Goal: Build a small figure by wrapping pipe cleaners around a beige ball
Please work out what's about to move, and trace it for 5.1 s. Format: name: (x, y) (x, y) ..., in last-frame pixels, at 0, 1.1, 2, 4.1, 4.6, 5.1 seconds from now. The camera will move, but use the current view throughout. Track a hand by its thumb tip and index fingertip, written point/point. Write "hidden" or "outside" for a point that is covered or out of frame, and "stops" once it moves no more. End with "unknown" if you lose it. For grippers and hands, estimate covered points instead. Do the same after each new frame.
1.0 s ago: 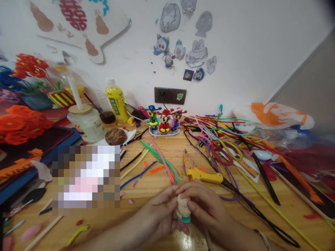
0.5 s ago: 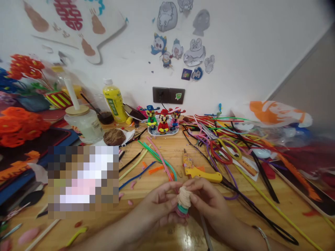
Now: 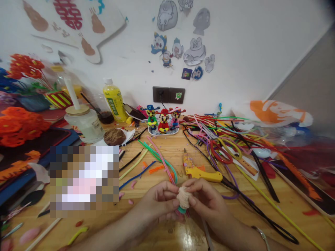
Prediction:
small beige, teal and pink pipe cleaner figure: (183, 200) (183, 202) (183, 202) (170, 183) stops
left hand: (183, 202)/(181, 197) (184, 209)/(182, 193) (185, 211)/(182, 196) unknown
right hand: (190, 199)/(188, 195) (190, 201)/(184, 195) (189, 203)/(187, 196) (175, 184)/(173, 180) stops

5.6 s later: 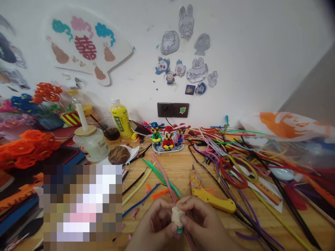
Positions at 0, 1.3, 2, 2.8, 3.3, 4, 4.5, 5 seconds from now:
left hand: (179, 226)/(174, 217) (178, 224)/(173, 225) (179, 224)/(170, 218) (181, 228)/(173, 229) (179, 229)/(176, 227) (181, 228)/(174, 222) (181, 227)/(172, 226) (182, 226)/(175, 221)
right hand: (183, 219)/(180, 214) (183, 221)/(182, 214) (182, 220)/(180, 212) (184, 223)/(182, 215) (186, 226)/(183, 214) (183, 223)/(179, 213) (182, 223)/(179, 215) (181, 220)/(177, 214)

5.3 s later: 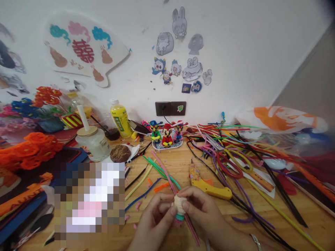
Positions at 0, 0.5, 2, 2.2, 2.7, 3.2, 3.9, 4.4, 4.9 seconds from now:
small beige, teal and pink pipe cleaner figure: (180, 208) (180, 207) (180, 204) (180, 204) (181, 203) (180, 204) (180, 203) (176, 199) (172, 194)
left hand: (179, 208)/(178, 204) (177, 206)/(179, 217) (177, 209)/(174, 218) (179, 212)/(177, 218) (181, 211)/(176, 215) (184, 213)/(172, 211) (183, 213)/(174, 214) (179, 206)/(173, 187) (172, 198)/(170, 182)
right hand: (182, 204)/(179, 200) (183, 203)/(179, 197) (184, 200)/(180, 197) (183, 201)/(180, 197) (185, 201)/(182, 197) (185, 206)/(183, 199) (183, 206)/(183, 199) (182, 210)/(178, 186) (213, 196)/(201, 182)

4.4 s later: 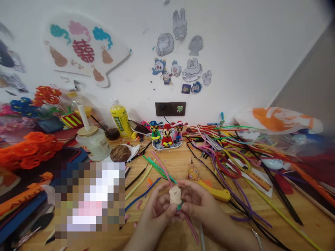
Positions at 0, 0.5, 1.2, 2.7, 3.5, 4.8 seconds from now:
small beige, teal and pink pipe cleaner figure: (176, 198) (172, 193) (169, 190) (169, 189) (179, 204) (184, 207)
yellow hot glue gun: (202, 185) (197, 186) (215, 194) (212, 192) (209, 180) (209, 180)
left hand: (178, 205)/(173, 186) (172, 196)/(169, 181) (169, 194)/(167, 181) (170, 194)/(166, 180) (179, 212)/(177, 192) (182, 212)/(179, 210)
right hand: (182, 209)/(178, 185) (212, 195)/(200, 181) (210, 200)/(205, 190) (205, 196)/(210, 198) (184, 227)/(180, 194) (189, 220)/(186, 198)

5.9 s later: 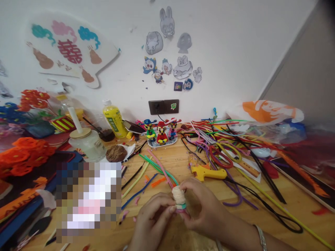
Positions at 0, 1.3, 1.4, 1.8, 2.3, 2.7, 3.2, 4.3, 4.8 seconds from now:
left hand: (174, 206)/(178, 209) (176, 203)/(177, 182) (177, 205)/(179, 183) (180, 209)/(185, 186) (178, 203)/(176, 204) (179, 201)/(174, 204) (179, 201)/(174, 196) (178, 204)/(182, 186) (178, 205)/(181, 193)
right hand: (184, 210)/(179, 193) (188, 196)/(183, 173) (190, 193)/(184, 172) (188, 200)/(182, 178) (186, 198)/(186, 183) (186, 195)/(189, 183) (184, 195)/(187, 186) (183, 195)/(185, 182) (183, 197)/(184, 182)

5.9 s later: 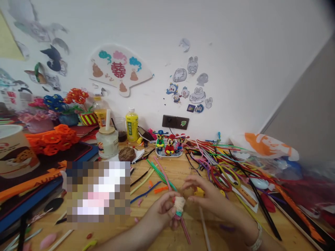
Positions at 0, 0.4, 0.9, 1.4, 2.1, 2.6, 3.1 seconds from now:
small beige, teal and pink pipe cleaner figure: (179, 206) (179, 205) (179, 206) (178, 209) (179, 206) (182, 209) (184, 212)
left hand: (180, 208)/(180, 198) (181, 206)/(180, 199) (181, 207)/(181, 198) (181, 209)/(183, 198) (182, 208)/(181, 198) (183, 212)/(184, 200) (184, 214)/(186, 204)
right hand: (188, 197)/(184, 182) (186, 197)/(185, 200) (199, 181)/(199, 182) (177, 198)/(178, 203) (251, 147)/(253, 141) (187, 207)/(186, 203) (189, 209)/(194, 211)

